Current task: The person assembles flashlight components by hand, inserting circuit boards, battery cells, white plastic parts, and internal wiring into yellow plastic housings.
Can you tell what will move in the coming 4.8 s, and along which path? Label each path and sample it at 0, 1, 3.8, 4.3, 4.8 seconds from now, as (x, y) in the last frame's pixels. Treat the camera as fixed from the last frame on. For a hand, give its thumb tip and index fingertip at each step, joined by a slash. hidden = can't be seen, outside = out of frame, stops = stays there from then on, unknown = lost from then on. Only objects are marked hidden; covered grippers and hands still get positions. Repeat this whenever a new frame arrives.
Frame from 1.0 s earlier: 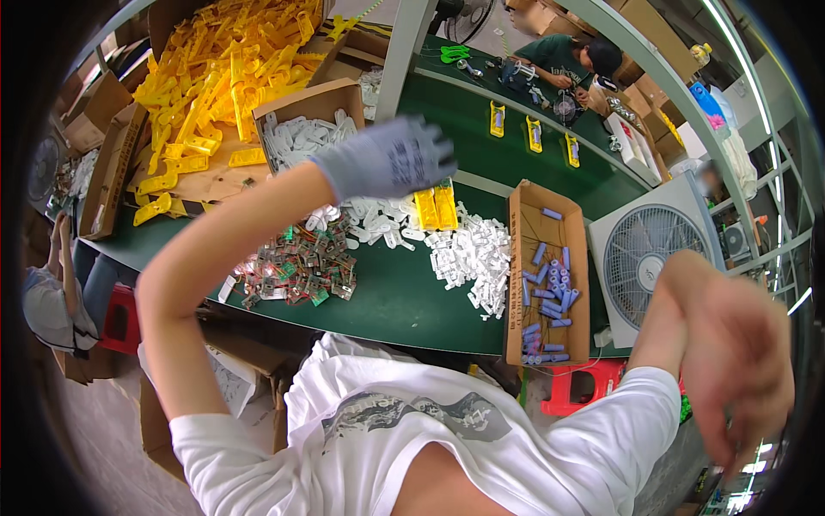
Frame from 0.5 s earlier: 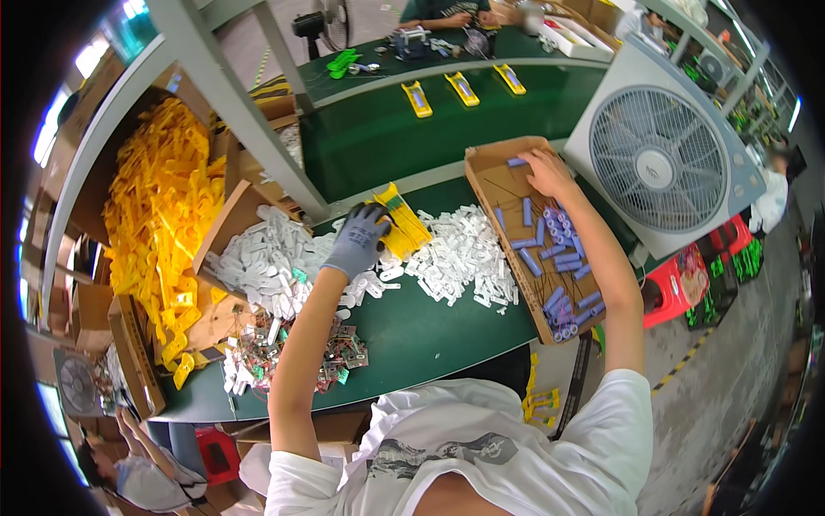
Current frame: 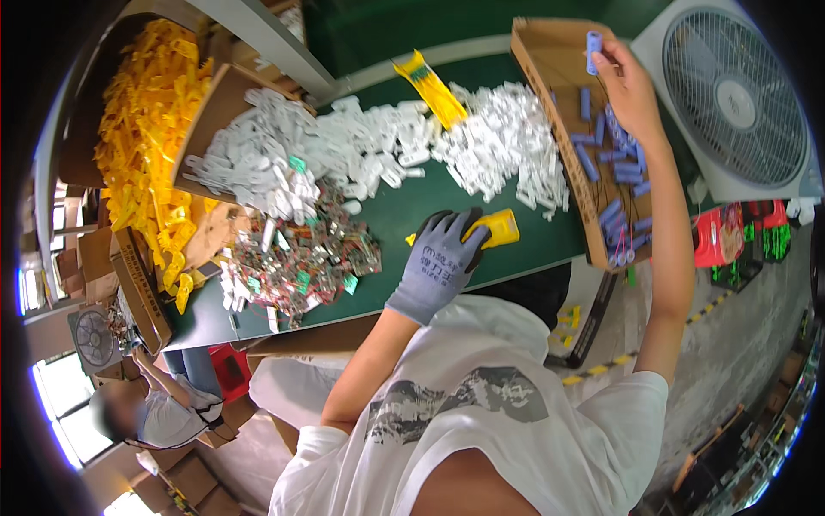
yellow flashlight housing: (474, 232) (461, 245) (469, 236) (472, 235) (461, 236)
purple battery cell: (593, 53) (504, 225) (485, 221) (495, 218) (475, 228)
left hand: (477, 261)/(481, 229) (461, 261)/(460, 247) (461, 241)/(456, 222) (467, 244)/(461, 220) (449, 249)/(443, 231)
right hand: (594, 57)/(592, 48) (493, 242)/(498, 218) unknown

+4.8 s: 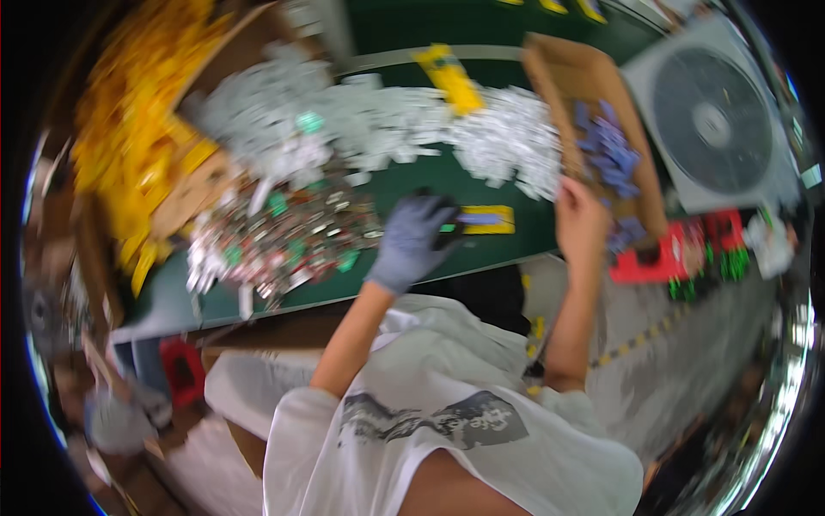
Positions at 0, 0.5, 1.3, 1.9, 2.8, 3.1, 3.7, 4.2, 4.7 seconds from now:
yellow flashlight housing: (474, 219) (486, 222) (483, 222) (482, 222) (485, 154) outside outside outside outside
yellow flashlight housing: (450, 79) (450, 79) (450, 79) (450, 79) (450, 79) (450, 79) (450, 79) (453, 72) (473, 218)
purple battery cell: (480, 219) (491, 222) (489, 220) (488, 221) hidden hidden hidden outside outside
small white plastic part: hidden (550, 204) (516, 229) (514, 225) hidden hidden hidden hidden hidden
left hand: (458, 233)/(456, 213) (459, 233)/(462, 211) (465, 232)/(465, 212) (466, 238)/(470, 215) (483, 183)/(508, 153) outside (445, 3)/(473, 1) (422, 86)/(452, 65) (459, 242)/(473, 199)
right hand: (564, 193)/(565, 183) (543, 201)/(549, 196) (525, 230)/(528, 221) (518, 227)/(515, 215) (534, 228)/(533, 224) (504, 220)/(507, 220) (524, 221)/(532, 219) (575, 170)/(574, 161) (631, 188)/(645, 176)

